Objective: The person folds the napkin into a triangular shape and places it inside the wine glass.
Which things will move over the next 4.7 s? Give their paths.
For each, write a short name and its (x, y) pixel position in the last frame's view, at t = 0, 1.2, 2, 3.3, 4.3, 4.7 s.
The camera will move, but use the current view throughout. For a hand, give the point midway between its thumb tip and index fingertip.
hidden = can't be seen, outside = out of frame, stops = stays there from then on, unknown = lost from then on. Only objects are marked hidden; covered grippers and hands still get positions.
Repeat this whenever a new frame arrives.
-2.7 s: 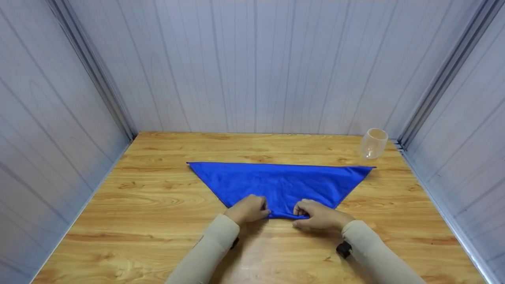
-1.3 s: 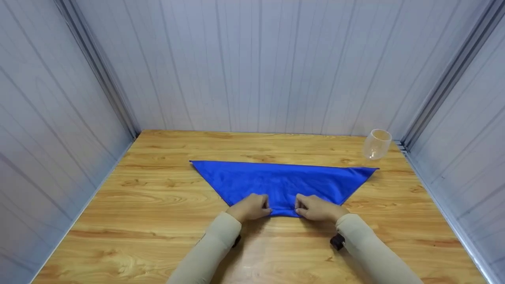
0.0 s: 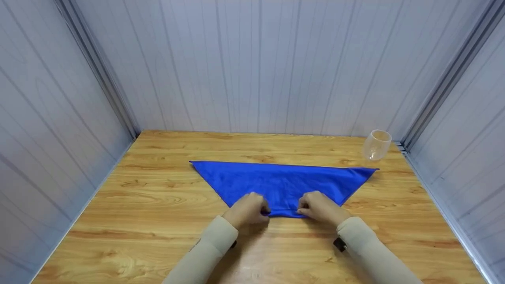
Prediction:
left hand: (266, 215) (266, 206) (264, 204) (266, 202) (268, 213) (266, 213)

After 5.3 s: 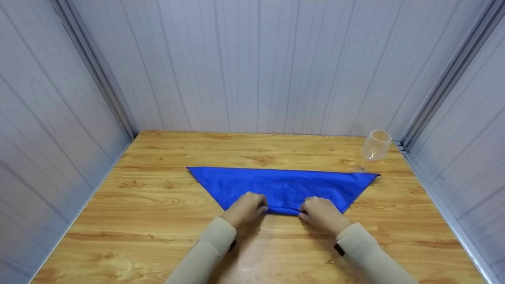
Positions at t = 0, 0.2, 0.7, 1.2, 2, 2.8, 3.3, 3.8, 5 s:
right hand: (299, 215) (298, 214) (298, 211) (299, 209) (297, 204) (296, 202) (297, 202) (297, 210) (299, 216)

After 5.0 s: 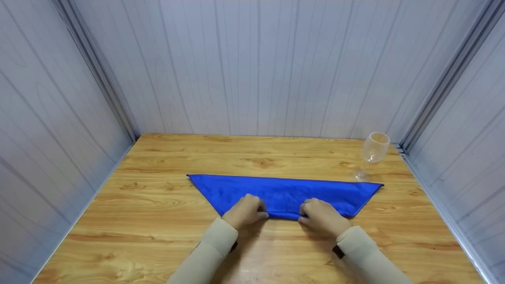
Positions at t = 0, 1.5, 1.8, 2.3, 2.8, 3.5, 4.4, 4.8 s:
right hand: (299, 217) (299, 210) (298, 209) (298, 206) (297, 205) (298, 206) (300, 206) (300, 210)

